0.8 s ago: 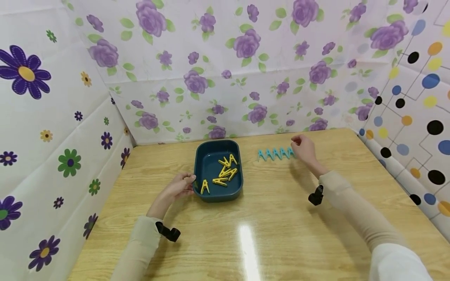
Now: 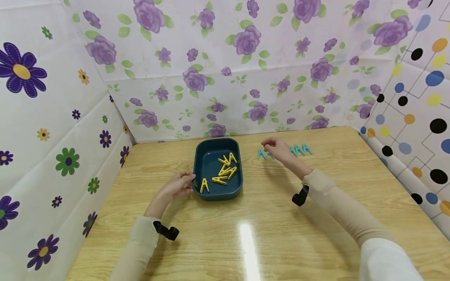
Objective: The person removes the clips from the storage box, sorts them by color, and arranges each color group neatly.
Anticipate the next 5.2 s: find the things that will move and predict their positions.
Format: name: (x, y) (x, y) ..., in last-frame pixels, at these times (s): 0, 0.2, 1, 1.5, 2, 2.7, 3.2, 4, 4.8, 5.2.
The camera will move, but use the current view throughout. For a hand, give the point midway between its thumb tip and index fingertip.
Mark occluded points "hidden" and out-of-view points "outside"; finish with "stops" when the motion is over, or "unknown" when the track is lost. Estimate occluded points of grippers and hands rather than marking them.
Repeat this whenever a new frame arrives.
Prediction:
yellow clothespin: (219, 180) (219, 180) (219, 180) (219, 180) (219, 180) (218, 180) (217, 179) (216, 160) (234, 147) (241, 147)
right hand: (260, 145) (254, 147) (236, 150) (227, 154) (221, 170) (220, 180) (220, 180) (216, 163) (232, 151) (238, 151)

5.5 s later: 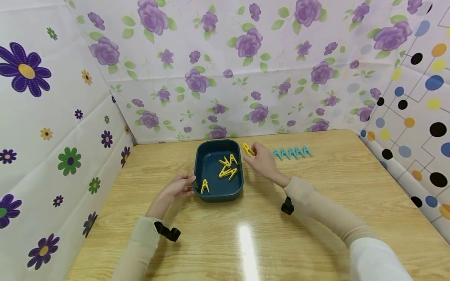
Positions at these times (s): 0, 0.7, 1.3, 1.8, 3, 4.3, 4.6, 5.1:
yellow clothespin: (248, 150) (259, 156) (262, 165) stops
right hand: (245, 154) (256, 161) (261, 171) (261, 173) (262, 163) (228, 159) (224, 162) (222, 166)

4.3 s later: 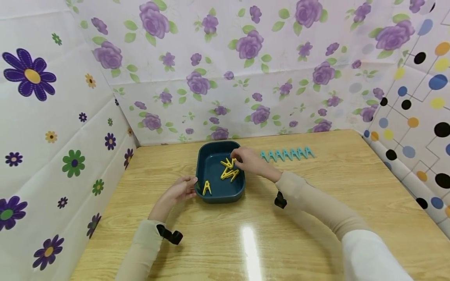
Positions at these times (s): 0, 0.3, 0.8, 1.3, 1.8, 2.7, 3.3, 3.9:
yellow clothespin: (226, 173) (226, 173) (226, 173) (225, 175) (222, 173) (221, 168) (224, 168) (228, 163)
right hand: (229, 160) (226, 163) (224, 168) (224, 171) (222, 172) (221, 169) (224, 169) (230, 164)

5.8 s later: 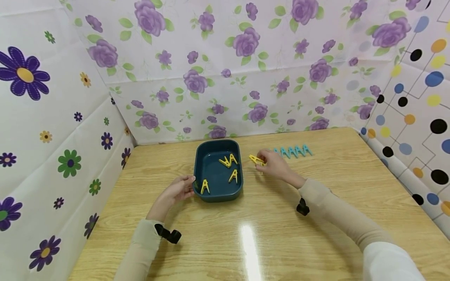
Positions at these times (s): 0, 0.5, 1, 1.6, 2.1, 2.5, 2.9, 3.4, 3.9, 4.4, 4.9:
yellow clothespin: (256, 160) (265, 160) (272, 162) (273, 164) stops
right hand: (253, 162) (262, 163) (269, 167) (270, 169) (270, 162) (264, 157) (261, 156) (255, 156) (245, 156) (228, 164) (224, 170)

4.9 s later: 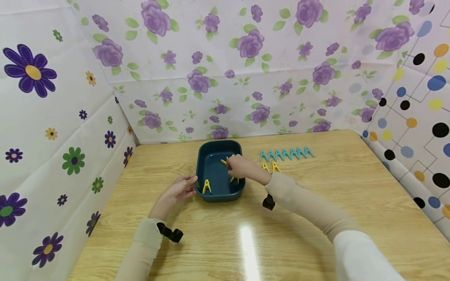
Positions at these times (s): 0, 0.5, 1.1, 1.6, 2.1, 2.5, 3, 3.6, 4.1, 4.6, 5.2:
yellow clothespin: (235, 177) (230, 178) (224, 178) (221, 172) (223, 164) (229, 161) (239, 158) (252, 159) (258, 162) (265, 163) (270, 162)
right hand: (226, 171) (227, 174) (224, 177) (221, 174) (221, 167) (227, 163) (236, 161) (247, 161) (255, 164) (261, 165) (266, 166)

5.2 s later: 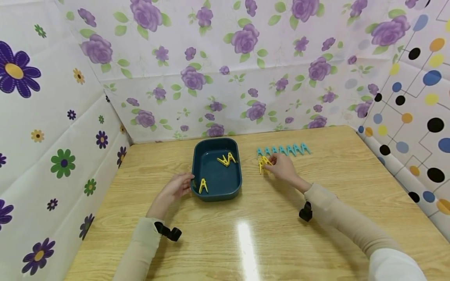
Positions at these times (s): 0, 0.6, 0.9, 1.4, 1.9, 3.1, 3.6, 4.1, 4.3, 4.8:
yellow clothespin: (266, 160) (270, 161) (271, 161) (275, 161) (278, 161) (280, 164) (282, 164) (281, 165) (281, 167) hidden
right hand: (263, 164) (266, 164) (267, 165) (271, 164) (275, 165) (279, 164) (282, 162) (281, 160) (279, 160) (272, 157)

